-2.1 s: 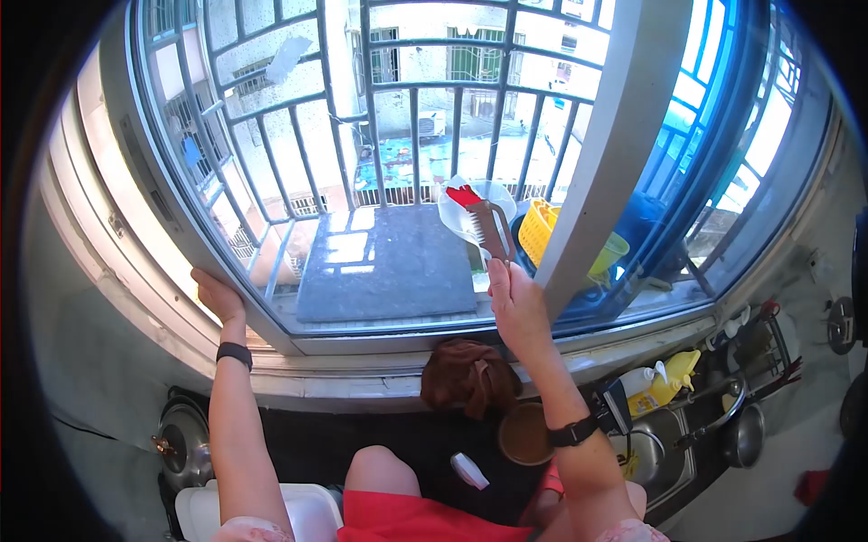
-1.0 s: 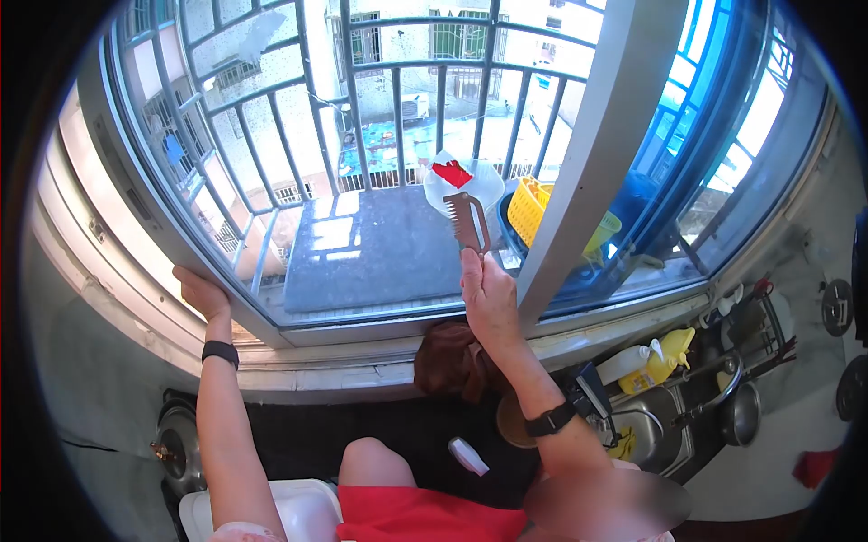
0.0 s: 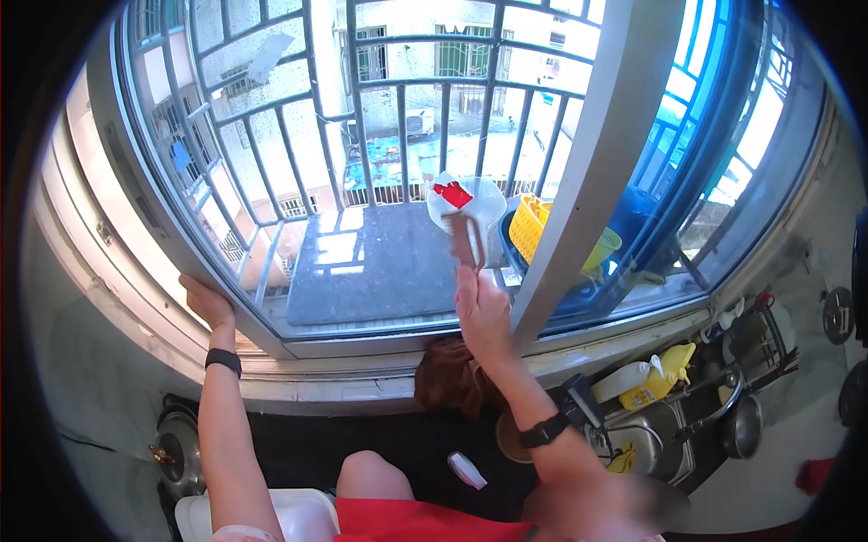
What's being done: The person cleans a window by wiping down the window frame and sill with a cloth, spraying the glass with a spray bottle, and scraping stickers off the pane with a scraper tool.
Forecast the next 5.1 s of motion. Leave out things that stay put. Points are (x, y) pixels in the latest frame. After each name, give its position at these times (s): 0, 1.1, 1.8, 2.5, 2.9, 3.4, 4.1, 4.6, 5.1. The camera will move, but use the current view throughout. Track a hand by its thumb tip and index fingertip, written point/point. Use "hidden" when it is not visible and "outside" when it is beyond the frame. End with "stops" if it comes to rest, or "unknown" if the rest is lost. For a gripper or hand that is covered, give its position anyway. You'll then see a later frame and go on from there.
metal scraper with wooden handle: (472, 264) (494, 251) (500, 255) (494, 250) (491, 246) (485, 246) (399, 264) (613, 386) (576, 409)
left hand: (178, 276)/(199, 268) (180, 275)/(196, 269) (180, 275)/(196, 269) (179, 277)/(196, 267) (179, 277)/(194, 268) (179, 277)/(194, 268) (180, 276)/(200, 268) (379, 248)/(376, 239) (453, 191)/(455, 189)
right hand: (465, 266)/(462, 289) (479, 246)/(485, 258) (487, 257)/(496, 271) (480, 247)/(491, 260) (473, 243)/(485, 252) (467, 242)/(479, 252) (383, 276)/(406, 279) (592, 398)/(576, 425) (556, 422)/(555, 430)

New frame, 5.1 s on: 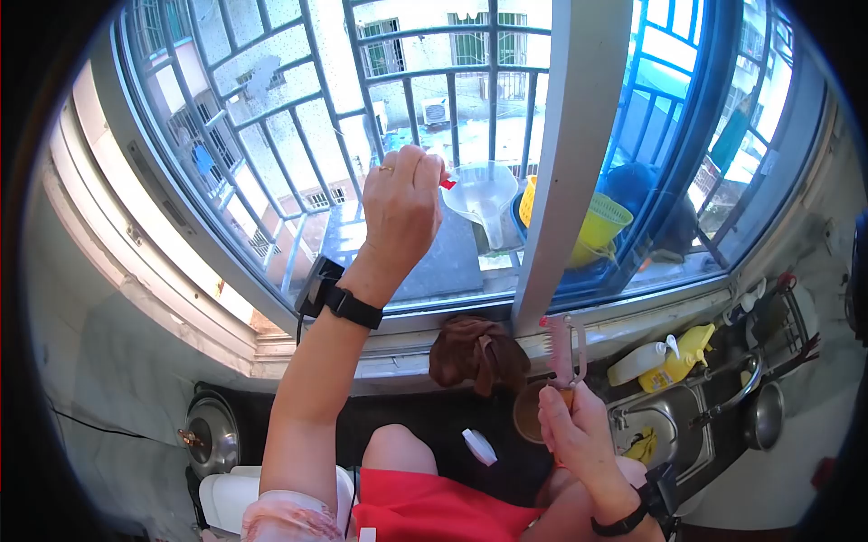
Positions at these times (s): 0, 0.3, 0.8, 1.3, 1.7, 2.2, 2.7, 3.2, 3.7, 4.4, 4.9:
metal scraper with wooden handle: (566, 379) (559, 384) (560, 391) (569, 390) (576, 390) (558, 388) (562, 390) (572, 391) (566, 396) (569, 387) (585, 394)
left hand: (439, 173)/(438, 171) (432, 167)/(430, 171) (446, 176)/(433, 171) (432, 174)/(431, 175) (431, 201)/(413, 203) (440, 169)/(424, 183) (431, 183)/(426, 194) (434, 195)/(428, 201) (438, 179)/(422, 197) (484, 276)/(477, 279) (536, 401)/(533, 395)
right hand: (544, 392)/(546, 401) (534, 398)/(538, 398) (536, 405)/(541, 397) (546, 405)/(552, 402) (550, 404)/(555, 394) (532, 404)/(541, 387) (537, 405)/(545, 386) (548, 407)/(556, 387) (542, 413)/(552, 392) (545, 403)/(555, 386) (540, 415)/(544, 398)

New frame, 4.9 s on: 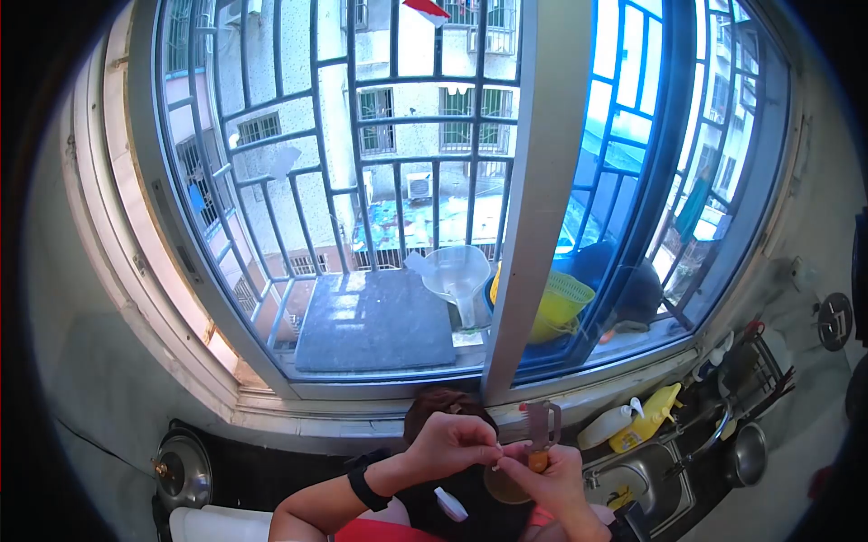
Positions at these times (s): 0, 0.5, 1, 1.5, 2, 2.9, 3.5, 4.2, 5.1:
metal scraper with wooden handle: (540, 444) (645, 423) (690, 433) (456, 313) (420, 314) (380, 259) (384, 275) (393, 292) (360, 14)
left hand: (497, 451)/(495, 447) (499, 471)/(514, 454) (395, 375)/(406, 366) (453, 349)/(462, 338) (412, 321)/(433, 325) (381, 267)/(366, 263) (381, 274)/(364, 273) (390, 298)/(373, 295) (358, 14)/(330, 36)
right hand: (501, 462)/(505, 449) (618, 431)/(627, 430) (676, 444)/(676, 443) (454, 347)/(457, 317) (426, 340)/(431, 343) (470, 323)/(469, 332) (468, 327)/(468, 336) (471, 332)/(472, 341) (471, 335)/(472, 342)

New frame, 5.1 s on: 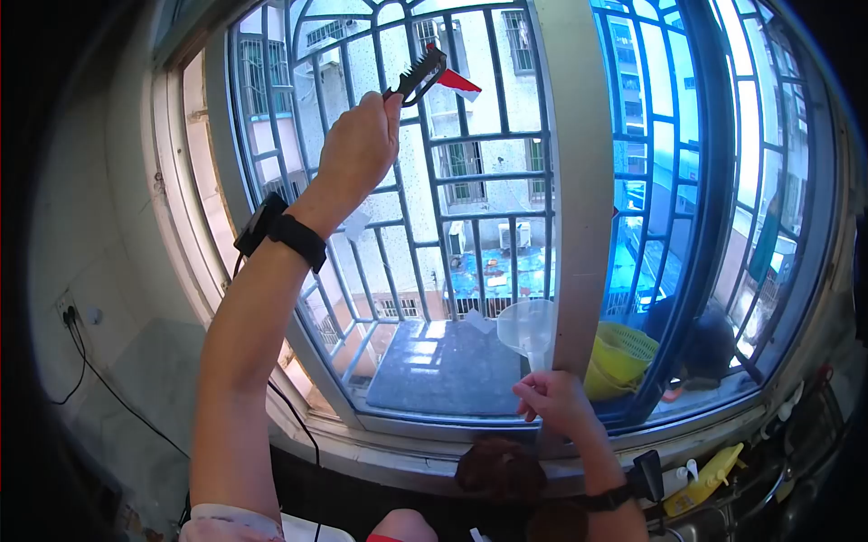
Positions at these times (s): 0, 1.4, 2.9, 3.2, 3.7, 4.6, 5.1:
metal scraper with wooden handle: (400, 98) (459, 149) (455, 133) (447, 128) (461, 158) (460, 132) (459, 159)
left hand: (397, 99)/(379, 119) (471, 152)/(481, 183) (466, 139)/(476, 165) (458, 135)/(469, 160) (476, 146)/(482, 173) (475, 133)/(483, 161) (469, 140)/(475, 168)
right hand: (517, 388)/(519, 395) (458, 216)/(456, 242) (459, 210)/(463, 227) (453, 202)/(458, 221) (464, 216)/(455, 249) (464, 204)/(458, 234) (461, 210)/(450, 244)

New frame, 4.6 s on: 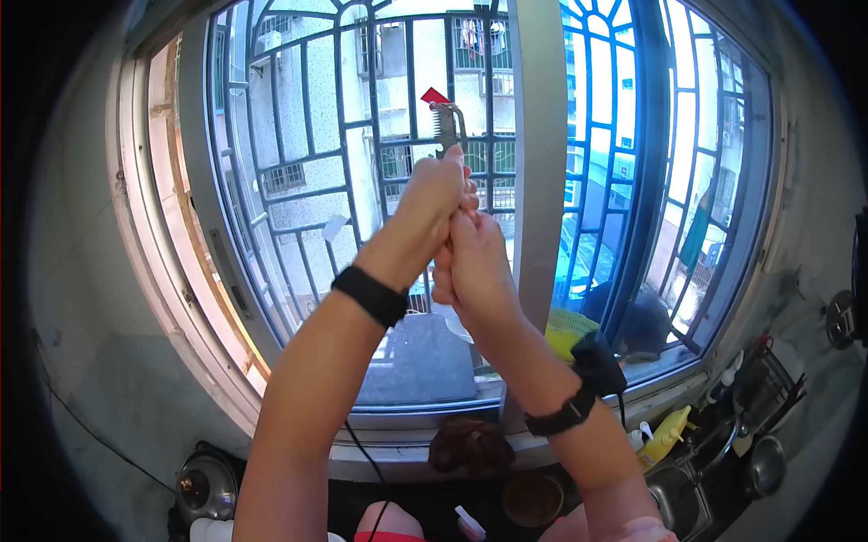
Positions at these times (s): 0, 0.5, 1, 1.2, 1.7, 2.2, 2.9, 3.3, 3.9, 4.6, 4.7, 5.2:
metal scraper with wooden handle: (452, 149) (451, 172) (448, 147) (441, 140) (506, 326) (500, 384) (481, 396) (483, 397) (493, 389) (475, 401) (480, 406) (552, 386)
triangular red sticker: (435, 96) (435, 96) (435, 96) (435, 96) (435, 96) (450, 105) (428, 98) (425, 92) (473, 430) (471, 450) hidden hidden
left hand: (458, 149)/(465, 173) (454, 155)/(460, 179) (453, 148)/(460, 172) (444, 144)/(450, 168) (439, 117)/(437, 101) (445, 102)/(449, 96) (423, 75)/(422, 79) (405, 68)/(411, 74) (469, 408)/(472, 405) (468, 451)/(466, 451) (463, 453)/(461, 454) (472, 453)/(482, 454)
right hand: (458, 210)/(454, 234) (455, 215)/(448, 242) (454, 206)/(447, 231) (445, 203)/(440, 221) (526, 385)/(517, 360) (519, 433)/(514, 411) (502, 446)/(498, 420) (506, 446)/(501, 420) (511, 448)/(508, 413) (478, 460)/(480, 451) (479, 462)/(481, 452) (535, 443)/(542, 437)

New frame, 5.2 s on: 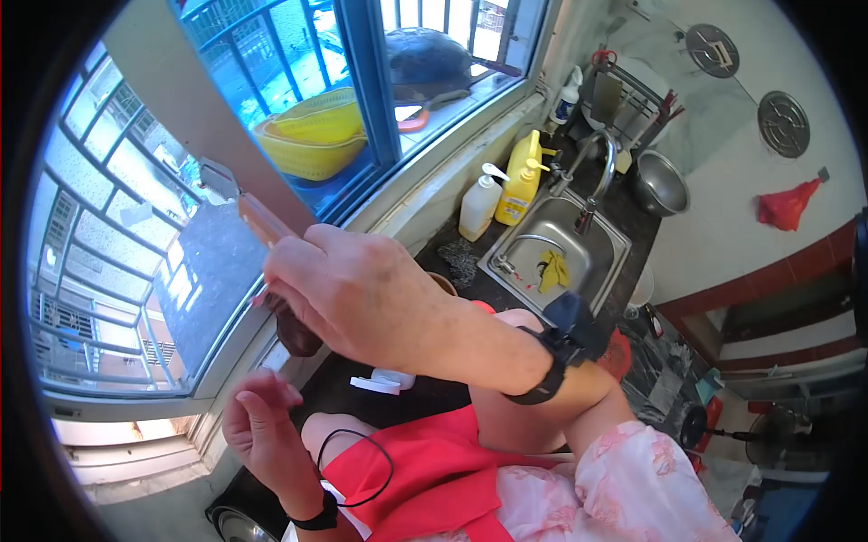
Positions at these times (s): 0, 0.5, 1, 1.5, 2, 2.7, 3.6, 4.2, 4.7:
metal scraper with wooden handle: (250, 207) (277, 324) (377, 319) (421, 264) (422, 268) (430, 264) (438, 263) (447, 260) (435, 263)
white trigger spray bottle: (387, 381) (387, 381) (387, 381) (387, 381) (367, 375) (80, 369) hidden (179, 358) (162, 353)
left hand: (241, 386)/(265, 363) (293, 339)/(319, 317) (407, 364)/(398, 351) (383, 394)/(336, 385) (378, 374)/(345, 372) unknown
right hand: (295, 311)/(293, 298) (531, 257)/(530, 255) (421, 349)/(413, 324) (420, 290)/(418, 299) (423, 294)/(424, 310) (433, 292)/(431, 299) (443, 290)/(439, 300) (452, 286)/(447, 293) (441, 295)/(438, 296)

